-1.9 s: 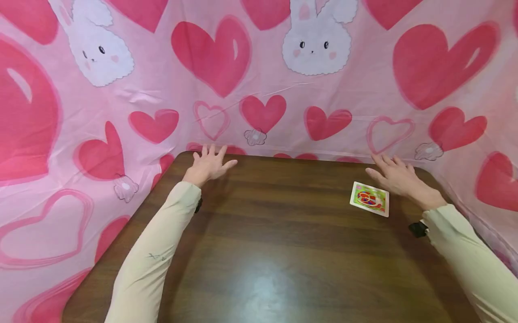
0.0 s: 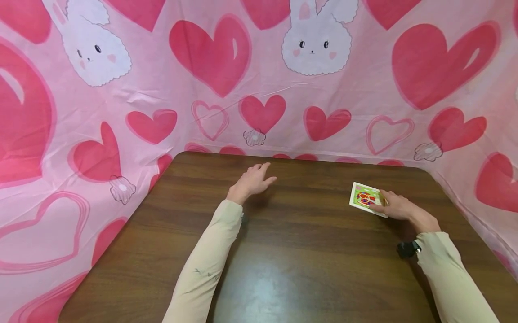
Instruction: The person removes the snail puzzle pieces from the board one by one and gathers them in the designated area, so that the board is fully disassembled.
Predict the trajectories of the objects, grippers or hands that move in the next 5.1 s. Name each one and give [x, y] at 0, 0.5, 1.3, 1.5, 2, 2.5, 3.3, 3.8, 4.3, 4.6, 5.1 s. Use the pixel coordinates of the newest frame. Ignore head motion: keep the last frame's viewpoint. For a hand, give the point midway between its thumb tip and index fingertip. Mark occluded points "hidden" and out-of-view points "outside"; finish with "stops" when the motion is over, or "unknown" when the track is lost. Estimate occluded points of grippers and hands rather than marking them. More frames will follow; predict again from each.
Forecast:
white snail puzzle board: [369, 199] [369, 199] [364, 199] [359, 199] [348, 199] [337, 199] [313, 199] [302, 199] [296, 201] stops
green and pink corner puzzle piece: [360, 189] [360, 189] [354, 190] [350, 191] [338, 191] [328, 191] [305, 192] [294, 192] [287, 193] stops
green and red edge puzzle piece: [369, 191] [369, 191] [364, 191] [360, 191] [348, 191] [337, 191] [313, 191] [302, 192] [296, 193] stops
left hand: [273, 171] [284, 178] [302, 188] [304, 190] [308, 193] [313, 197] [304, 201] [293, 202] [284, 205] stops
right hand: [379, 201] [378, 207] [372, 204] [368, 203] [356, 201] [345, 201] [321, 201] [308, 202] [301, 204] [298, 195] [292, 192]

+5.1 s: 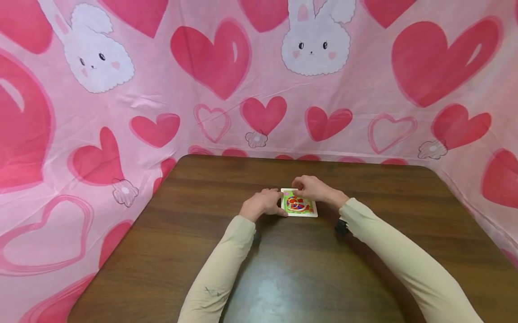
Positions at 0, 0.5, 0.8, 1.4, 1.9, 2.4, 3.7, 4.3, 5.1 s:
green and pink corner puzzle piece: [289, 195] [289, 195] [290, 194] [291, 191] [290, 191] [290, 191] [294, 187] [310, 188] [331, 192]
right hand: [294, 193] [289, 197] [289, 197] [289, 197] [290, 196] [290, 195] [293, 187] [311, 187] [333, 190]

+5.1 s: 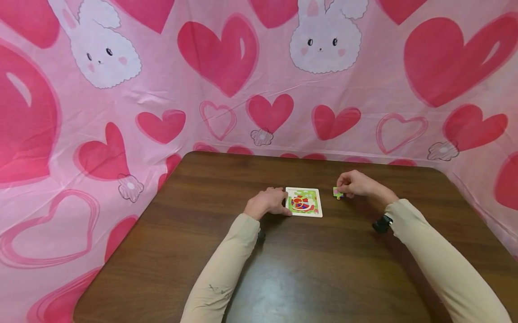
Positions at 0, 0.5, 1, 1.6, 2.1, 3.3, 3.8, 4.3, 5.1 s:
right hand: [340, 191] [345, 193] [343, 193] [340, 191] [326, 187] [307, 194] stops

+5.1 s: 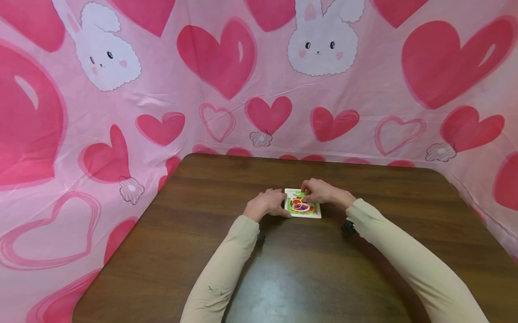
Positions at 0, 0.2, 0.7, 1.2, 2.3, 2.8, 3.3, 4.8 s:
green and red edge puzzle piece: [302, 194] [302, 194] [302, 193] [302, 193] [301, 193] [306, 189] [321, 187] [350, 193]
right hand: [303, 198] [303, 197] [304, 196] [303, 196] [303, 197] [309, 192] [325, 190] [355, 192]

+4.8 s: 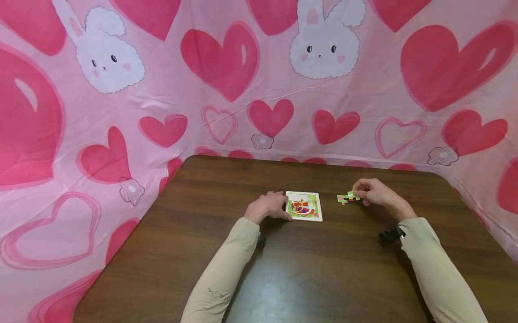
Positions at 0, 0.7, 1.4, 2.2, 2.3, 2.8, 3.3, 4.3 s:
right hand: [356, 195] [361, 198] [362, 199] [342, 191] [338, 190] [325, 195] [315, 199] [313, 202]

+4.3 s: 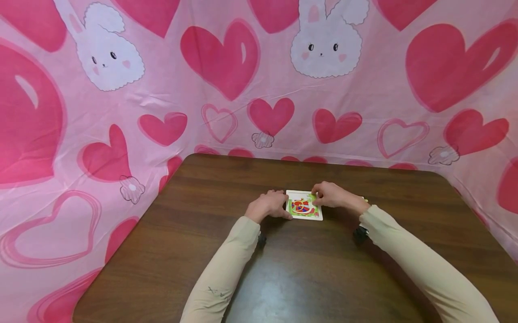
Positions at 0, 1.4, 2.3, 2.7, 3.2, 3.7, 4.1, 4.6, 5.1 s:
light green corner puzzle piece: [312, 196] [320, 192] [343, 192] [357, 192] [370, 197] [376, 201] [376, 202] stops
right hand: [313, 201] [321, 192] [346, 190] [360, 191] [373, 195] [379, 200] [379, 200] [370, 196] [349, 193]

